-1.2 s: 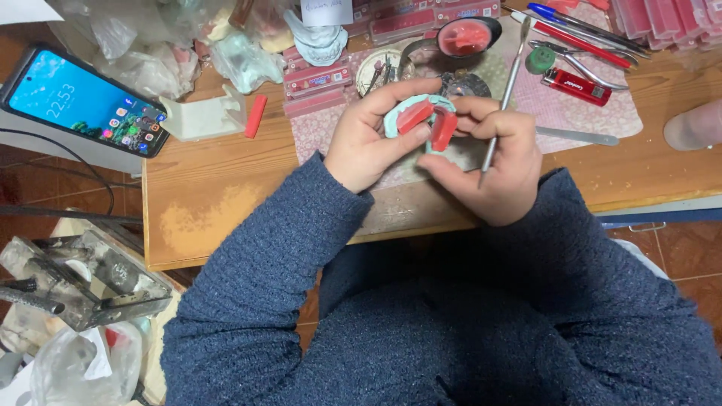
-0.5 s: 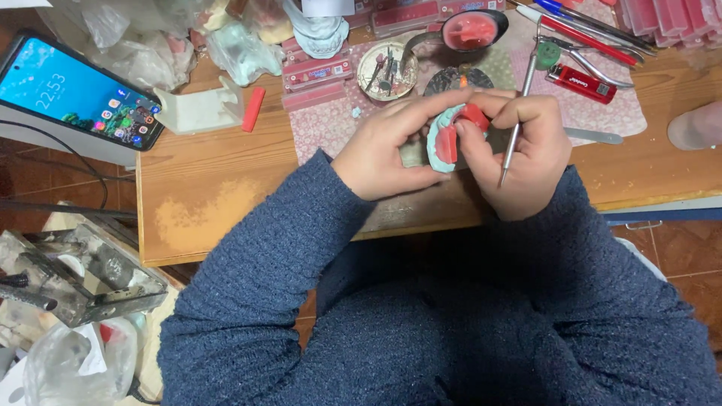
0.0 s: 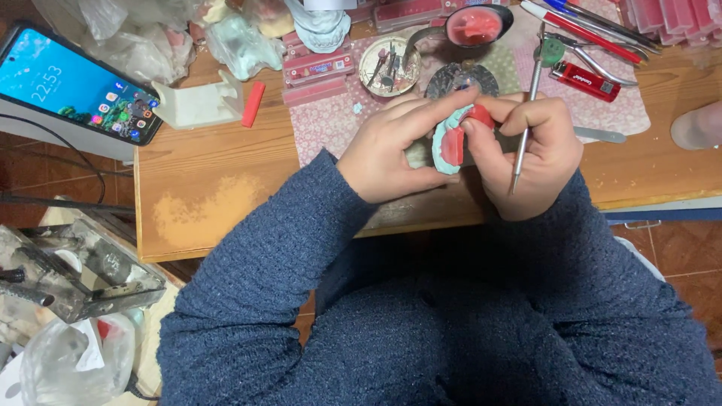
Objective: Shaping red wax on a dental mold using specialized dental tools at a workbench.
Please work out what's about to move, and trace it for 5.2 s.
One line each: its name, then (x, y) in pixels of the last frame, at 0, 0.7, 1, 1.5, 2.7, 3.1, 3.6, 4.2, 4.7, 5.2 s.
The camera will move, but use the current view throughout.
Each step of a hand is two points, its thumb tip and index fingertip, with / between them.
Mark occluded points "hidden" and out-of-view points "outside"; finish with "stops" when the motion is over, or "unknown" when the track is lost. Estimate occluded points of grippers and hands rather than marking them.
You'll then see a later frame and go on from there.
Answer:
light blue dental mold: (450, 135) (454, 141) (453, 140) (440, 122) (441, 128) (444, 130) (443, 125) (444, 131) (446, 130) (418, 102)
red wax bite rim: (464, 133) (471, 140) (487, 138) (518, 145) hidden hidden hidden hidden hidden (500, 144)
metal wax carving tool: (529, 108) (547, 114) (551, 118) (580, 124) (513, 109) (512, 108) (505, 116) (511, 115) (519, 109) (571, 101)
left hand: (447, 180)/(473, 87) (450, 181)/(472, 99) (454, 180)/(471, 97) (449, 169)/(448, 76) (437, 149)/(448, 87) (442, 155)/(449, 88) (436, 151)/(451, 83) (443, 157)/(457, 86) (440, 150)/(461, 86) (428, 143)/(426, 63)
right hand: (472, 125)/(510, 129) (480, 127)/(521, 140) (495, 123)/(530, 133) (521, 139)/(560, 142) (456, 132)/(500, 130) (458, 133)/(498, 132) (451, 144)/(490, 140) (457, 140)/(495, 141) (462, 132)/(504, 130) (513, 121)/(550, 107)

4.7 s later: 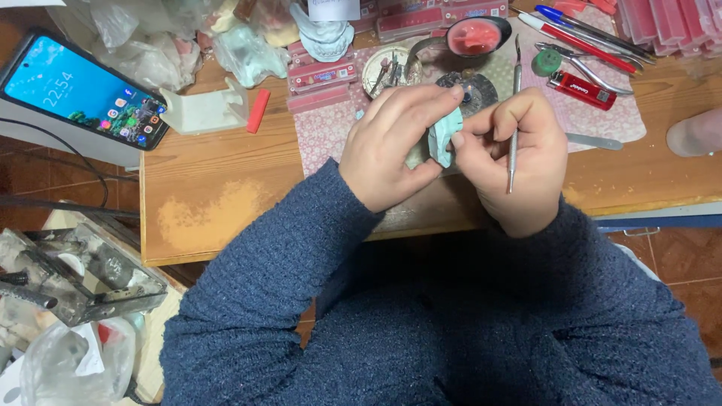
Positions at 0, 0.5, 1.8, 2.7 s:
light blue dental mold: (443, 135) (416, 108) (364, 65) (363, 58)
metal wax carving tool: (514, 115) (564, 107) (553, 84) (486, 148)
left hand: (437, 155)/(457, 92) (425, 148)/(424, 71) (396, 99)/(352, 33) (396, 89)/(357, 31)
right hand: (459, 138)/(500, 135) (508, 126)/(544, 113) (497, 83)/(520, 83) (467, 136)/(472, 132)

